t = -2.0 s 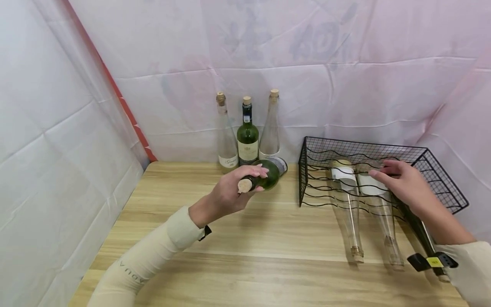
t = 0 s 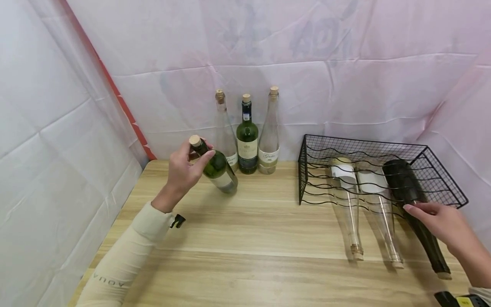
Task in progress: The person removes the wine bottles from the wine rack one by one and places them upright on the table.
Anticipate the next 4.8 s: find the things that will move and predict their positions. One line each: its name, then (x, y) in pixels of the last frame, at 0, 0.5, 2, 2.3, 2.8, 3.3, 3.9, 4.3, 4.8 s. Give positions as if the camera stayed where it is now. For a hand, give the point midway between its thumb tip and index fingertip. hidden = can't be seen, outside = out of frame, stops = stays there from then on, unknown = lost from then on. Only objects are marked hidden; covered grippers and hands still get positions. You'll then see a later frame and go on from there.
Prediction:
green wine bottle with cream label: (217, 168) (209, 163) (202, 146) (203, 145) stops
left hand: (215, 148) (209, 142) (203, 121) (204, 117) (205, 115) (208, 113) stops
right hand: (426, 208) (436, 213) (432, 218) (433, 218) (433, 217) (432, 214) (430, 221) (437, 219) (438, 224)

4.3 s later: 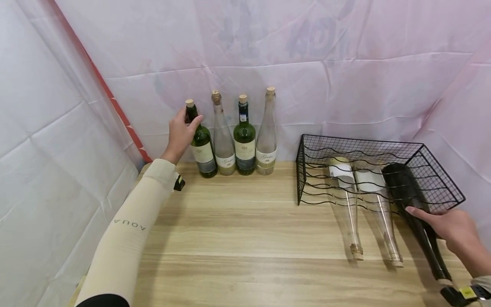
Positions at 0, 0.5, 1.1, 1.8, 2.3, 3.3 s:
tall dark olive wine bottle: (411, 211) (412, 214) (411, 216) (412, 221) (412, 224) (411, 229)
left hand: (205, 113) (205, 114) (205, 112) (205, 112) (200, 110) (206, 123)
right hand: (436, 217) (436, 221) (440, 222) (435, 228) (434, 231) (431, 232)

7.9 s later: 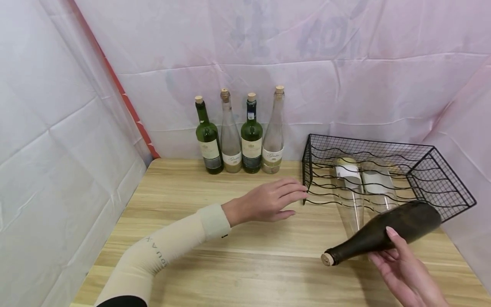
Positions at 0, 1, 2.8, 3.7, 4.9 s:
tall dark olive wine bottle: (390, 230) (380, 225) (377, 223) (363, 207) (310, 176)
left hand: (312, 206) (330, 221) (354, 248) (346, 236) (294, 181)
right hand: (398, 237) (385, 229) unknown

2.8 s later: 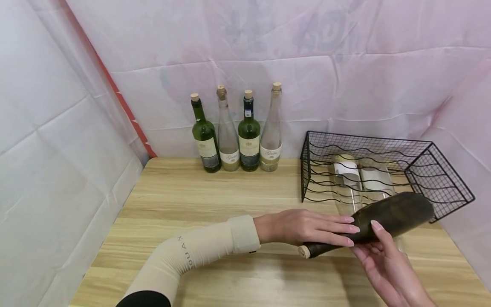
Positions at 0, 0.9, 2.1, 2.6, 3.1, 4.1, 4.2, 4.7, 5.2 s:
tall dark olive wine bottle: (376, 221) (362, 206) (308, 175) (289, 167) (263, 162) (221, 161) (218, 161) (206, 163) (195, 167)
clear wine bottle with white label: (379, 189) (379, 189) (379, 189) (379, 189) (379, 189) (386, 203) stops
left hand: (353, 246) (345, 234) (292, 180) (269, 163) (243, 153) (208, 146) (206, 146) (197, 143) (187, 144)

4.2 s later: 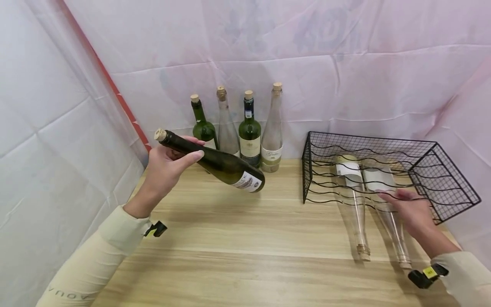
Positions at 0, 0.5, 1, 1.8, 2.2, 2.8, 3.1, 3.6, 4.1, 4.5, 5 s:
tall dark olive wine bottle: (217, 163) (206, 166) (195, 169) (184, 169) (181, 167) (181, 164) (181, 161) (182, 158) (184, 155) (184, 151) (184, 148)
clear wine bottle with white label: (388, 208) (387, 209) (388, 209) (389, 211) (389, 212) (390, 215) (391, 216) (390, 218) (388, 220) (387, 220) (383, 221)
left hand: (205, 148) (196, 145) (187, 146) (178, 145) (175, 143) (176, 139) (177, 135) (180, 129) (183, 125) (183, 121) (182, 117)
right hand: (401, 193) (402, 195) (402, 195) (404, 199) (400, 203) (403, 204) (402, 205) (402, 206) (405, 208) (405, 210) (403, 211)

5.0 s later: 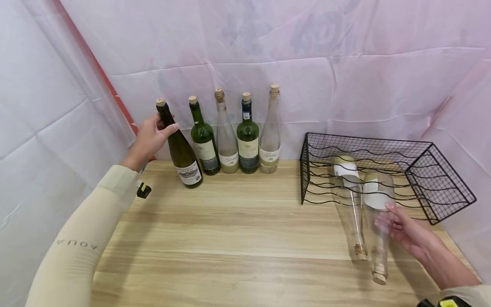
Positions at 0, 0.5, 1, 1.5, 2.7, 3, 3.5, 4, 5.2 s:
tall dark olive wine bottle: (182, 149) (181, 146) (180, 142) (181, 140) stops
clear wine bottle with white label: (379, 219) (379, 222) (378, 223) (378, 224) (375, 225) (376, 225) (376, 224) (375, 228) (373, 231)
left hand: (180, 119) (179, 114) (179, 110) (181, 108) (179, 106) (180, 111) (174, 113) (174, 113) (226, 136)
right hand: (400, 211) (400, 215) (400, 216) (400, 218) (399, 220) (399, 220) (398, 221) (398, 222) (396, 228)

